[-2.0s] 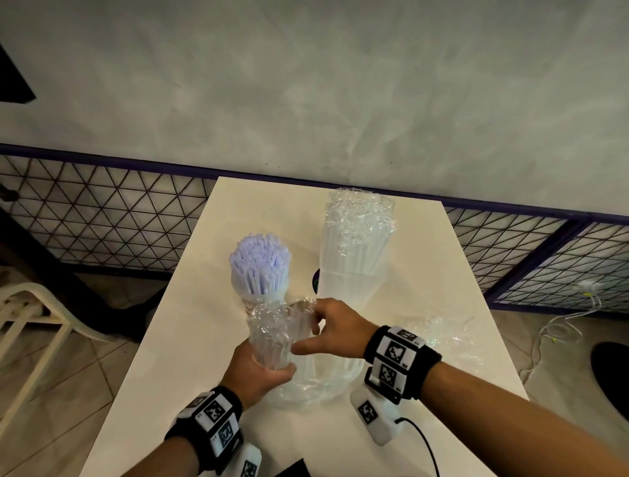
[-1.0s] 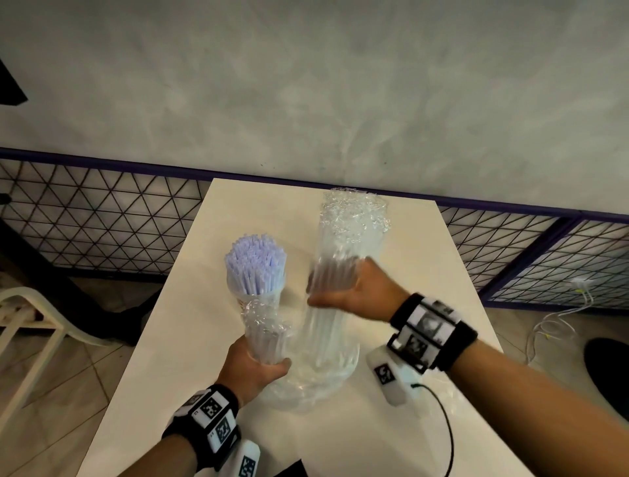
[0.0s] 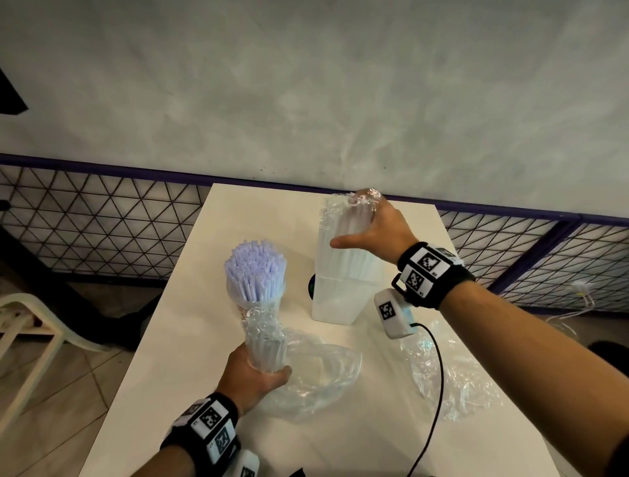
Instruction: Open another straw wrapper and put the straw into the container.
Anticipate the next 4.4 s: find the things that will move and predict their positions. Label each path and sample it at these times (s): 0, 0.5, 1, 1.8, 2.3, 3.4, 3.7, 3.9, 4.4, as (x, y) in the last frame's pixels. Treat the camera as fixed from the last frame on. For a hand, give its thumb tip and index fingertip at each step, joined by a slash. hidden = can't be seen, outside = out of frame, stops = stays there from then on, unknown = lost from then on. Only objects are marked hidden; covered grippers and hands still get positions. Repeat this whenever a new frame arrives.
handful of clear wrapped straws: hidden hidden hidden hidden hidden (315, 341) (345, 267) (374, 202) (347, 236)
left hand: (292, 372)/(279, 352) (292, 373)/(279, 352) (291, 372)/(279, 353) (292, 372)/(279, 354) (303, 379)/(293, 343) (287, 357)/(284, 349) (290, 356)/(282, 352) stops
right hand: (330, 241)/(350, 204) (314, 235)/(316, 195) (324, 256)/(321, 231) (335, 259)/(318, 235) (275, 362)/(290, 340) (301, 347)/(303, 335) (330, 262)/(332, 253) (357, 198)/(359, 188) (330, 245)/(346, 200)

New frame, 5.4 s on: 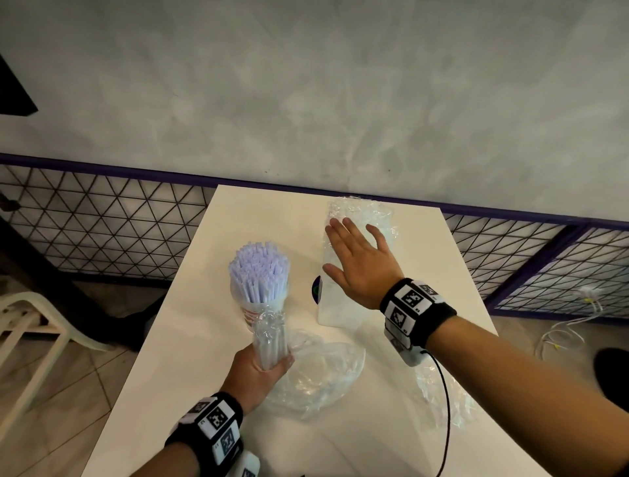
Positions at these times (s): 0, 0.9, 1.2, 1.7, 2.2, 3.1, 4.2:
handful of clear wrapped straws: hidden (302, 339) (301, 337) (310, 342) (345, 293) (352, 262) hidden
left hand: (292, 359)/(284, 356) (303, 365)/(301, 349) (298, 362)/(298, 345) (297, 361)/(297, 348) (296, 358)/(292, 361) (295, 358)/(294, 359) (296, 363)/(291, 364)
right hand: (329, 262)/(331, 229) (287, 354)/(293, 337) (285, 350)/(308, 336) (301, 346)/(308, 343) (330, 279)/(340, 275) (334, 267)/(345, 261) (319, 287)/(303, 258)

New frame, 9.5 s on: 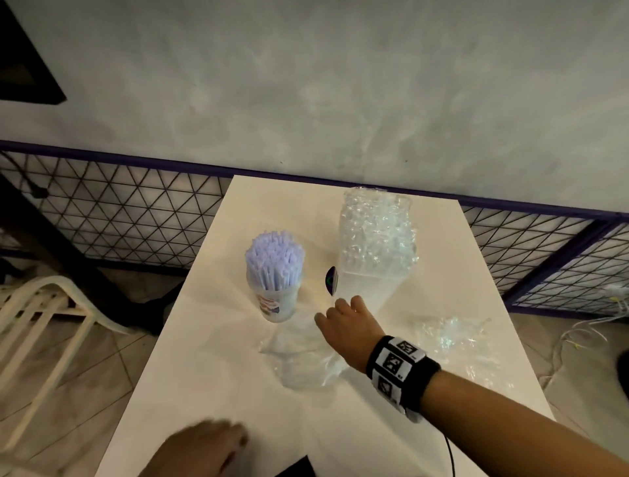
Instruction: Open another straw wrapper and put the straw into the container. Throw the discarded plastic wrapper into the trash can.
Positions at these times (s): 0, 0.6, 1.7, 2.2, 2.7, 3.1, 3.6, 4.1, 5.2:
large clear plastic bag: hidden (343, 299) (384, 236) (378, 246) (397, 287) (380, 261) (408, 320) (373, 355) (453, 348)
crinkled shiny plastic wrapper: (457, 349) (457, 349) (457, 349) (457, 349) (457, 349) (457, 349) (457, 349) (471, 356) (582, 339)

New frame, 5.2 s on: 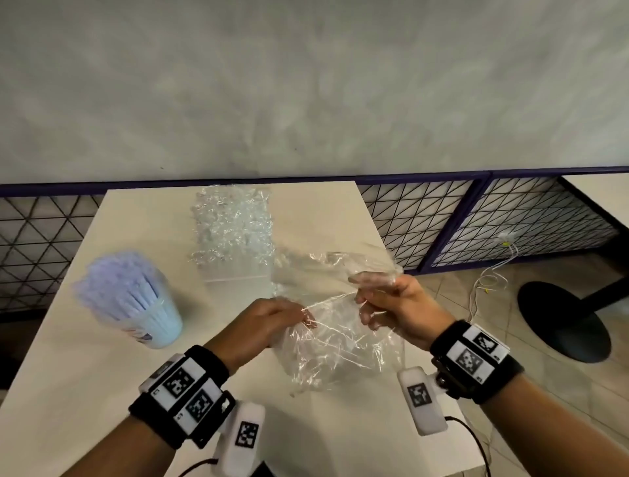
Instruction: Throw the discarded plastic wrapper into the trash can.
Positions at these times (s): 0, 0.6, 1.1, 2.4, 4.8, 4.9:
large clear plastic bag: (307, 339) (302, 333) (303, 327) (306, 310) hidden hidden
crinkled shiny plastic wrapper: (339, 320) (321, 317) (309, 302) (301, 299) hidden hidden
left hand: (309, 312)/(317, 324) (299, 312)/(310, 314) (296, 295)/(302, 310) (296, 328)/(297, 286) unknown
right hand: (362, 297)/(352, 283) (361, 279)/(341, 266) (350, 295)/(342, 265) (312, 308)/(307, 271) unknown

